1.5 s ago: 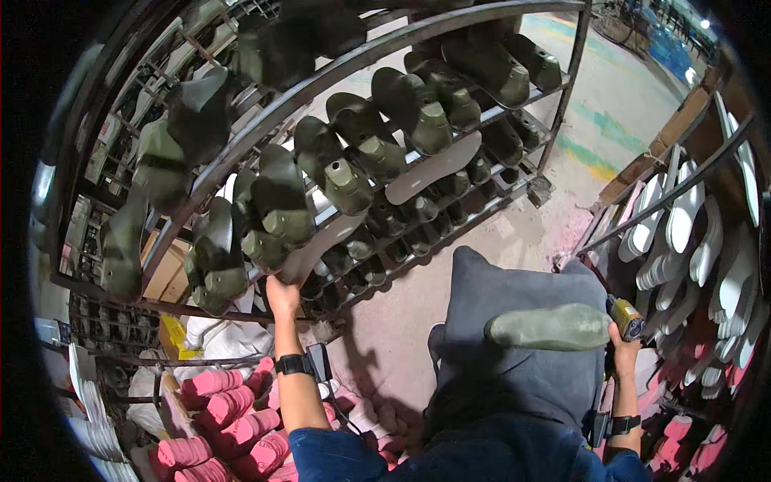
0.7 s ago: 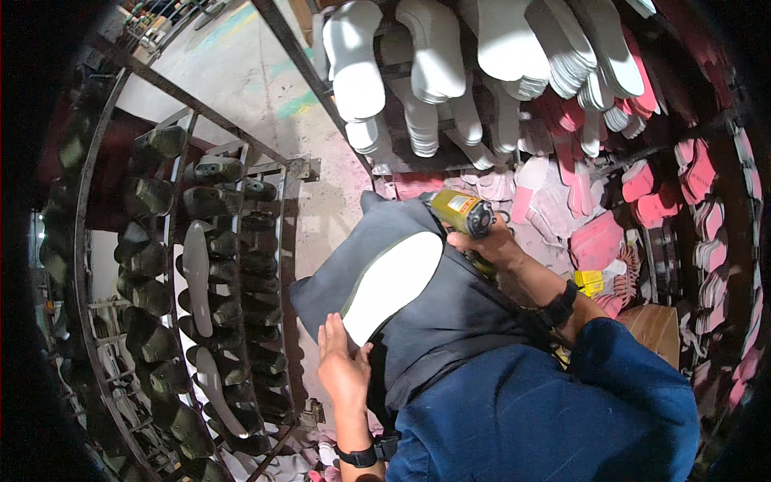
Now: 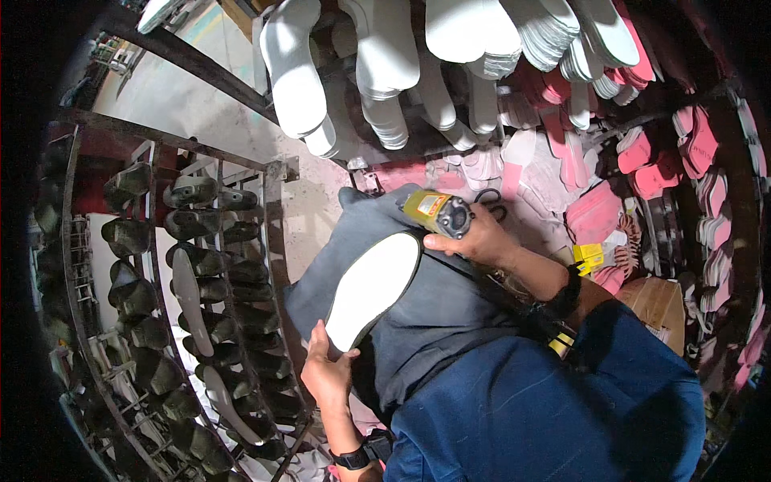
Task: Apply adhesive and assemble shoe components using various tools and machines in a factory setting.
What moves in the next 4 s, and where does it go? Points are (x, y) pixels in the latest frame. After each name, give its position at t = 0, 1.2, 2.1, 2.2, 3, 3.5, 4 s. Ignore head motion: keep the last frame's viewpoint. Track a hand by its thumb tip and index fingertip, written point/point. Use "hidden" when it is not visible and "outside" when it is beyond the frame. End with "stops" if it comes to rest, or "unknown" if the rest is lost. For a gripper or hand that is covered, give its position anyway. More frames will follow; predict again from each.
yellow pneumatic staple gun: (435, 213) (446, 303) (430, 257) (408, 258) (232, 323) (231, 298) (250, 305)
green shoe last: (371, 289) (384, 275) (391, 257) (388, 257) (376, 268) (369, 275) (369, 275)
white insole: (371, 289) (387, 280) (385, 266) (378, 274) (365, 292) (357, 303) (357, 303)
left hand: (352, 355)/(317, 322) (362, 355)/(328, 330) (373, 330)/(330, 305) (365, 326)/(305, 308) (319, 356)/(294, 351) outside (482, 480)/(485, 477)
right hand: (427, 243)/(432, 229) (456, 327)/(435, 294) (437, 302)/(431, 264) (417, 309)/(405, 270) (255, 352)/(235, 316) (253, 329)/(235, 297) (272, 339)/(247, 304)

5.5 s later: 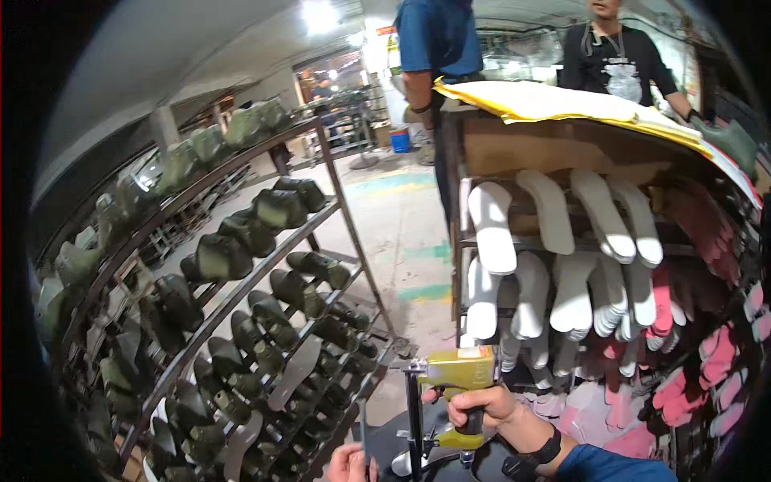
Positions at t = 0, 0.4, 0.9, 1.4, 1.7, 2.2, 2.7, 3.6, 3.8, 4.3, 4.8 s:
yellow pneumatic staple gun: (458, 371) (502, 352) (485, 364) (515, 357) (529, 350) (542, 384) (512, 407) (498, 460) (490, 453) (497, 453) (482, 459)
green shoe last: (437, 443) (437, 443) (437, 443) (437, 443) (437, 443) (451, 445) (446, 443) (454, 443) (454, 439) stops
white insole: (416, 459) (416, 459) (416, 459) (416, 459) (416, 459) (455, 440) (451, 443) (457, 444) (457, 440) stops
strip of staples: (363, 428) (420, 413) (409, 439) hidden hidden hidden hidden hidden hidden hidden hidden
left hand: (360, 454)/(363, 447) (391, 441)/(400, 425) (384, 451)/(396, 438) (431, 420)/(436, 406) (411, 463)/(417, 450) (419, 465)/(405, 439) (409, 475)/(401, 445) (418, 475)/(405, 447) (418, 474)/(406, 447) unknown
right hand: (457, 401)/(431, 379) (516, 375)/(473, 364) (499, 385)/(458, 376) (525, 377)/(490, 368) (538, 365)/(506, 355) (528, 405)/(522, 391) (500, 422)/(506, 419) (503, 479)/(497, 447) (493, 474)/(489, 444) (498, 468)/(496, 442) (484, 472)/(485, 450)

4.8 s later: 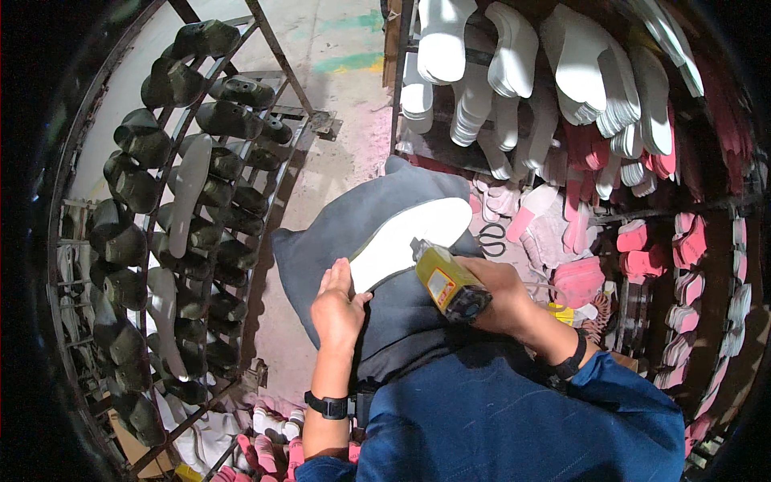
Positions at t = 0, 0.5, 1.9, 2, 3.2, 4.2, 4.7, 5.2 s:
yellow pneumatic staple gun: (448, 282) (511, 219) (486, 228) (491, 232) (461, 177) (448, 189) (464, 192) (462, 199)
white insole: (407, 242) (363, 238) hidden hidden hidden hidden hidden hidden
white insole: (189, 194) (189, 194) (189, 194) (189, 194) (189, 194) (374, 254) (395, 247) (396, 249)
left hand: (364, 299)/(342, 262) (389, 306)/(373, 276) unknown
right hand: (453, 303)/(450, 269) (497, 251)/(516, 216) (478, 255)/(483, 235) (482, 256)/(485, 239) (446, 198)/(458, 181) (431, 209)/(442, 196) (451, 210)/(455, 202) (446, 217)/(456, 220)

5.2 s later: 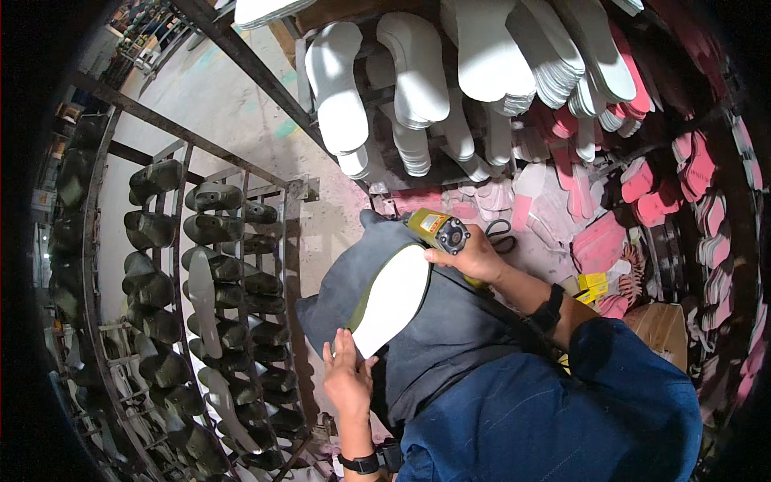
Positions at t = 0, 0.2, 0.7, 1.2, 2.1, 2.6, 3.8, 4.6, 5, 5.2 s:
yellow pneumatic staple gun: (437, 230) (438, 227) (454, 313) (463, 296) (465, 230) (472, 241) (477, 240) (429, 209) stops
green shoe last: (383, 296) (383, 293) (386, 293) (382, 297) (218, 470) outside stops
green shoe last: (116, 443) (116, 443) (116, 443) (116, 443) (116, 443) (116, 443) (373, 331) (391, 286) stops
white insole: (227, 410) (227, 410) (227, 410) (227, 410) (227, 410) (227, 410) (227, 410) (227, 410) (241, 400) (239, 403)
left hand: (369, 359)/(346, 330) (367, 356)/(345, 327) (368, 357)/(344, 324) (367, 356)/(347, 327) outside/(258, 451) outside/(142, 474) (325, 371)/(330, 355) (249, 426)/(241, 427) (260, 423)/(238, 424) (254, 427)/(234, 430)
right hand: (427, 255)/(440, 251) (427, 251)/(439, 246) (462, 333)/(442, 302) (474, 318)/(458, 287) (473, 262)/(469, 232) (476, 265)/(473, 237) (467, 265)/(469, 245) (421, 234)/(426, 209) (418, 234)/(423, 206) (416, 237)/(423, 205)

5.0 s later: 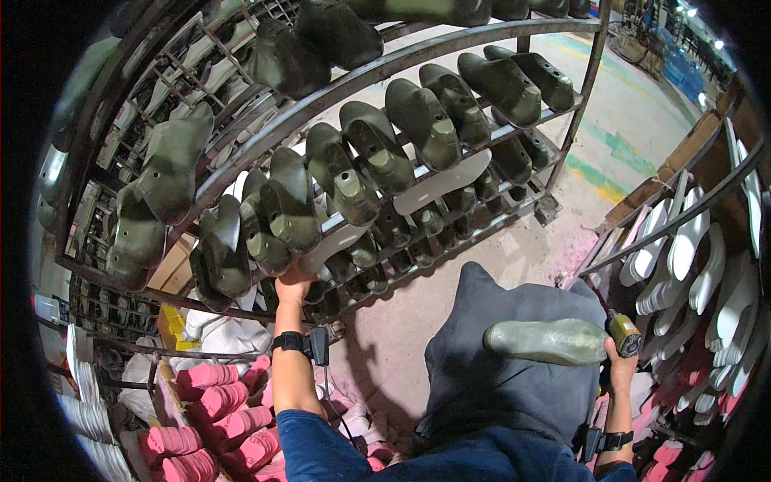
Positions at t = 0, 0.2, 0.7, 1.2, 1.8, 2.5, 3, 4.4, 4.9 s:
yellow pneumatic staple gun: (623, 334) (623, 334) (614, 336) (615, 354) (627, 380) (589, 396) (614, 382) (608, 377) (614, 381)
green shoe last: (546, 341) (546, 341) (553, 342) (569, 348) (549, 347) (563, 343) (536, 329) (200, 127) (200, 127)
white insole: (331, 247) (331, 247) (504, 318) (565, 354) (552, 347) (566, 349) (525, 308) hidden hidden
green shoe last: (287, 60) (287, 60) (287, 60) (287, 60) (287, 60) (287, 60) (287, 60) (275, 39) (295, 215)
left hand: (319, 278)/(299, 254) (314, 275)/(294, 253) (459, 359)/(453, 318) (508, 365)/(528, 330) (503, 359)/(521, 320) (507, 363)/(532, 328) (508, 393)/(513, 358) (308, 57)/(272, 52) (264, 338)/(277, 284)
right hand: (608, 340)/(621, 329) (606, 340)/(621, 329) (595, 341)/(609, 333) (598, 365)/(608, 352) (614, 392)/(620, 379) (581, 414)/(596, 382) (596, 400)/(624, 385) (592, 393)/(611, 379) (599, 394)/(607, 382)

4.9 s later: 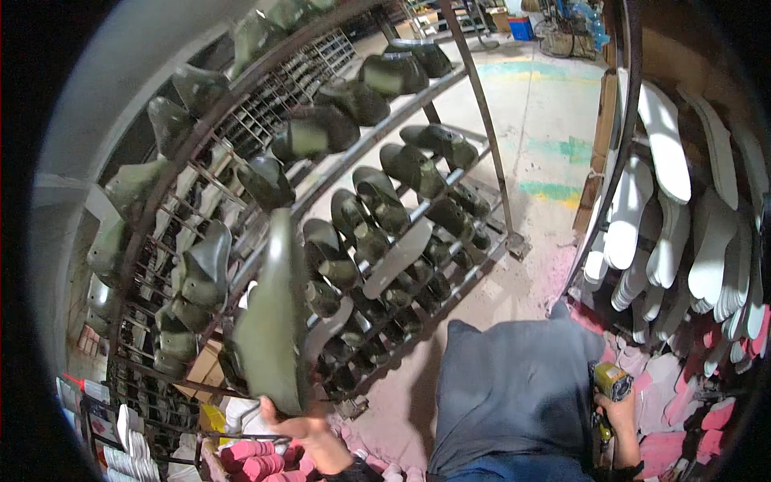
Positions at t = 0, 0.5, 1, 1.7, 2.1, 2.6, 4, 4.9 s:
yellow pneumatic staple gun: (612, 381) (607, 350) (597, 345) (602, 343) (595, 353) (600, 387) (611, 384) (611, 386)
green shoe last: (273, 316) (529, 380) (520, 373) (525, 362) (530, 366) (526, 365) (474, 340) (232, 229)
white insole: (398, 258) (398, 258) (407, 251) (532, 372) (535, 370) (532, 371) hidden hidden
left hand: (266, 392)/(273, 360) (468, 369)/(478, 370) (391, 283)/(372, 265) (480, 397)/(488, 368) (479, 394)/(492, 361) (478, 391)/(491, 358) (467, 411)/(473, 375) (277, 182)/(249, 183)
right hand: (599, 398)/(604, 384) (593, 363)/(603, 354) (578, 357)/(595, 344) (585, 357)/(594, 344) (578, 366)/(588, 359) (590, 404)/(595, 382) (596, 405)/(613, 385) (599, 404)/(607, 388)

